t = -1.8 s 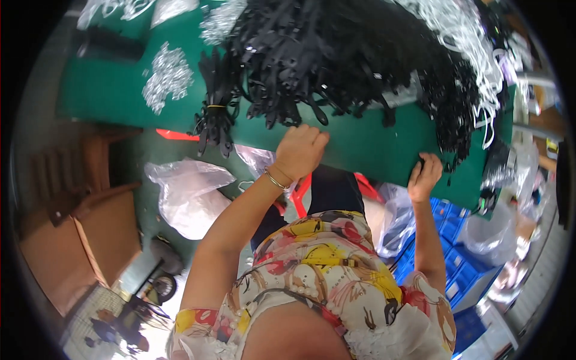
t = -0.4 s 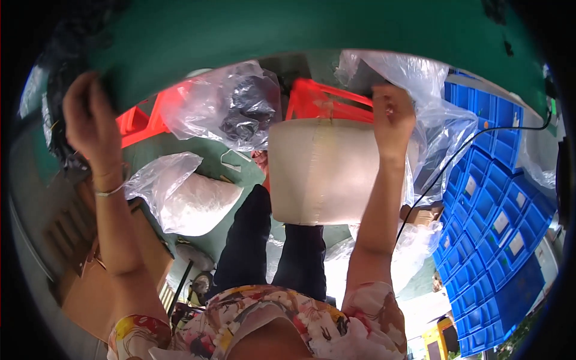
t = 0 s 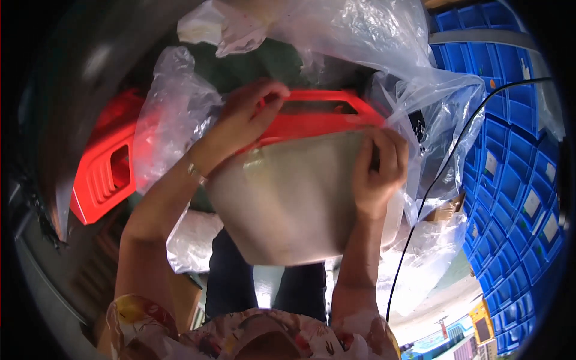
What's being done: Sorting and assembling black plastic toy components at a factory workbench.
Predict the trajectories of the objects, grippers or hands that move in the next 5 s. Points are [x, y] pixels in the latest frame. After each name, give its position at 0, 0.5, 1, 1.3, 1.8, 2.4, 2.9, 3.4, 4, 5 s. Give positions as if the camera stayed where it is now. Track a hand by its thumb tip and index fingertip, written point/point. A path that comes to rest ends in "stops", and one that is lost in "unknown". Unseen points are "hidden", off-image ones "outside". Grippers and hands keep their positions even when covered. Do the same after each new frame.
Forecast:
red plastic stool with beige cushion: [297, 180] [328, 160] [345, 166] [341, 172] [340, 168] [316, 145] [307, 180] [264, 186] [256, 183] [247, 180]
handful of black straps: hidden hidden hidden hidden hidden [268, 86] [259, 91] [251, 97] [259, 100] [251, 105]
left hand: [280, 107]/[285, 98] [333, 95]/[339, 92] [294, 112]/[301, 108] [291, 121]/[299, 118] [348, 91]/[352, 87] [259, 92]/[256, 89] [243, 94]/[239, 92] [250, 104]/[248, 101] [257, 111]/[259, 100] [249, 106]/[248, 101]
right hand: [369, 139]/[369, 130] [345, 152]/[350, 135] [350, 165]/[354, 140] [348, 156]/[350, 138] [354, 156]/[353, 138] [343, 156]/[348, 136] [340, 139]/[347, 131] [356, 135]/[351, 128] [360, 136]/[355, 130] [356, 139]/[351, 128]

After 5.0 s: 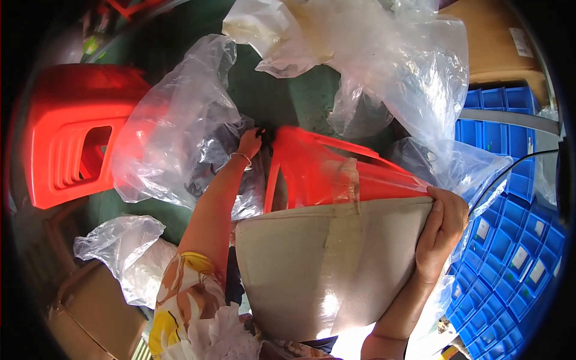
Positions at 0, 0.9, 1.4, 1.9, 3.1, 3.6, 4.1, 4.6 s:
red plastic stool with beige cushion: [331, 234] [333, 231] [330, 234] [332, 232] [341, 239] [343, 232] [362, 225] [400, 197]
handful of black straps: [265, 135] [277, 135] [271, 136] [274, 135] hidden hidden hidden hidden
left hand: [263, 135]/[262, 130] [272, 145]/[271, 144] [270, 143]/[266, 133] [268, 142]/[266, 139] unknown
right hand: [442, 202]/[435, 190] [443, 206]/[437, 194] [446, 204]/[437, 191] [445, 206]/[438, 193] [360, 212]/[388, 206] [350, 211]/[381, 195] [346, 212]/[379, 192] [373, 198]/[378, 199]

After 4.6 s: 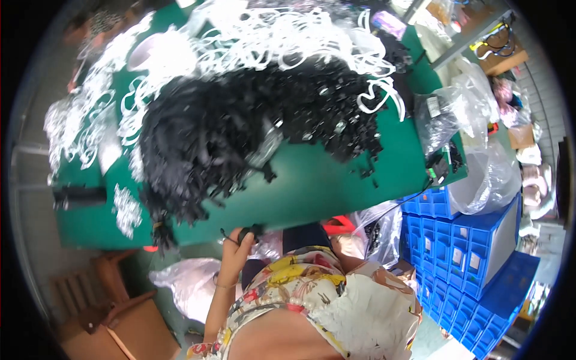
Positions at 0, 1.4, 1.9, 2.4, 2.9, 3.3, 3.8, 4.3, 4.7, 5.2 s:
red plastic stool with beige cushion: [347, 236] [297, 229] stops
handful of black straps: [245, 235] [254, 217] [277, 236] [300, 222] [301, 219] [295, 210] [307, 224] [313, 223] [304, 228] [302, 237]
pile of black plastic buckles: [328, 108] [313, 106] [315, 112] [317, 125] stops
left hand: [252, 235]/[252, 241] [256, 212]/[257, 220] [274, 232]/[276, 237] [311, 230]/[312, 231] [300, 242]/[301, 249] [288, 233]/[290, 227] [286, 223]/[304, 212] [280, 222]/[299, 216] [267, 231]/[279, 228] [260, 225]/[274, 216]
right hand: [331, 238]/[335, 238] [296, 144]/[314, 106] [300, 149]/[315, 118] [313, 201]/[304, 211] [313, 146]/[299, 149] [320, 138]/[305, 148] [331, 205]/[322, 209] [347, 204]/[336, 220] [316, 232]/[308, 211] [329, 244]/[327, 243]

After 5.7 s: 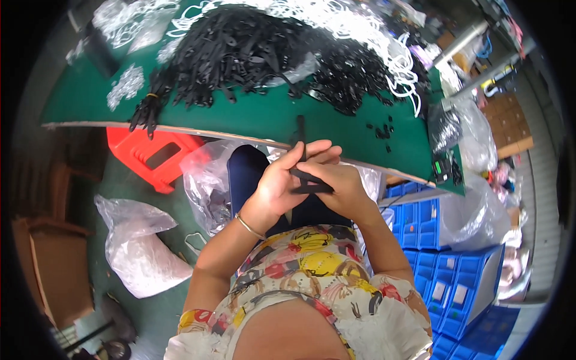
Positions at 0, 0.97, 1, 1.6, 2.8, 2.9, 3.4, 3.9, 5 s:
handful of black straps: [308, 178] [419, 152] [420, 150] [429, 144] [417, 129] [416, 129] [416, 130] [422, 128] [424, 122]
small black plastic clip: hidden [384, 149] [385, 148] [388, 142] [404, 124] [404, 124] [403, 130] [406, 117] [403, 110]
left hand: [298, 141]/[329, 142] [379, 152]/[384, 144] [381, 152]/[387, 144] [389, 144]/[390, 141] [402, 123]/[402, 111] [402, 123]/[402, 111] [400, 127]/[397, 130] [407, 113]/[405, 119] [400, 106]/[404, 108]
right hand: [314, 184]/[306, 166] [412, 121]/[413, 127] [412, 118]/[413, 124] [423, 123]/[417, 120] [411, 133]/[411, 138] [411, 132]/[410, 138] [404, 134]/[405, 133] [407, 130]/[410, 128] [413, 121]/[415, 118]

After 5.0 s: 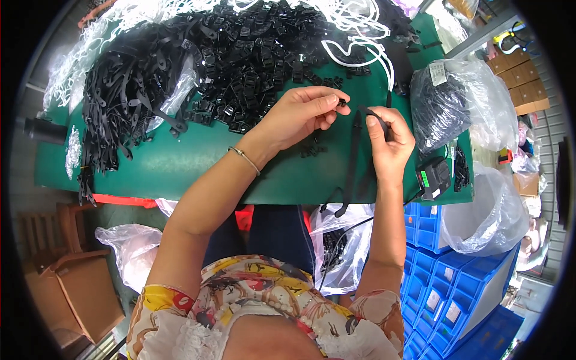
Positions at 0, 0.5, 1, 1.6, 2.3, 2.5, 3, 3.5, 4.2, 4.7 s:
handful of black straps: [378, 124] [371, 126] [368, 123] [370, 129] [357, 118] [370, 110] [347, 170] stops
small black plastic clip: [342, 103] [345, 109] [345, 106] [351, 116] [336, 96] [331, 83] hidden hidden hidden hidden
clear plastic bag of black straps: [166, 206] [166, 206] [166, 206] [166, 206] [166, 206] [166, 206] [166, 206] [178, 203] [181, 203] [189, 221]
left hand: [334, 98]/[346, 97] [338, 100]/[349, 106] [339, 111]/[348, 99] [346, 114]/[351, 110] [335, 91]/[338, 97] [325, 92]/[329, 85] [242, 212]/[240, 206] [187, 214]/[178, 212] [174, 222]/[168, 218] [159, 249]/[180, 249]
right hand: [368, 116]/[371, 110] [358, 119]/[363, 115] [359, 120]/[360, 123] [356, 121]/[356, 124] [355, 119]/[362, 117] [372, 105]/[381, 102] [361, 125]/[368, 100] [255, 119]/[251, 88] [187, 193]/[157, 180] [184, 193]/[152, 181]

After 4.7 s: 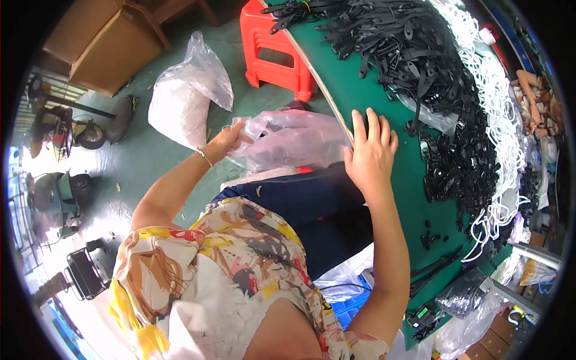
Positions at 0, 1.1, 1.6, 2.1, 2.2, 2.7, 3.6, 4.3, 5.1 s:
clear plastic bag of black straps: [288, 141] [264, 128] [279, 139] [273, 131] [269, 128] [246, 114] [248, 130] [211, 114] [266, 127]
thick bundle of black straps: hidden hidden hidden hidden hidden hidden hidden [243, 158] [281, 137]
left hand: [241, 120]/[251, 142] [220, 126]/[217, 123] [259, 155]/[259, 152] [250, 142]/[253, 132] [249, 132]/[250, 121] [213, 131]/[224, 111] [143, 208]/[141, 192] [155, 132]/[158, 124] [231, 110]/[231, 108]
right hand: [352, 147]/[358, 113] [260, 146]/[264, 144] [247, 159]/[247, 156] [275, 131]/[282, 116] [274, 128]/[279, 115] [267, 68]/[275, 61] [284, 111]/[287, 89] [273, 143]/[273, 121] [297, 150]/[302, 136]

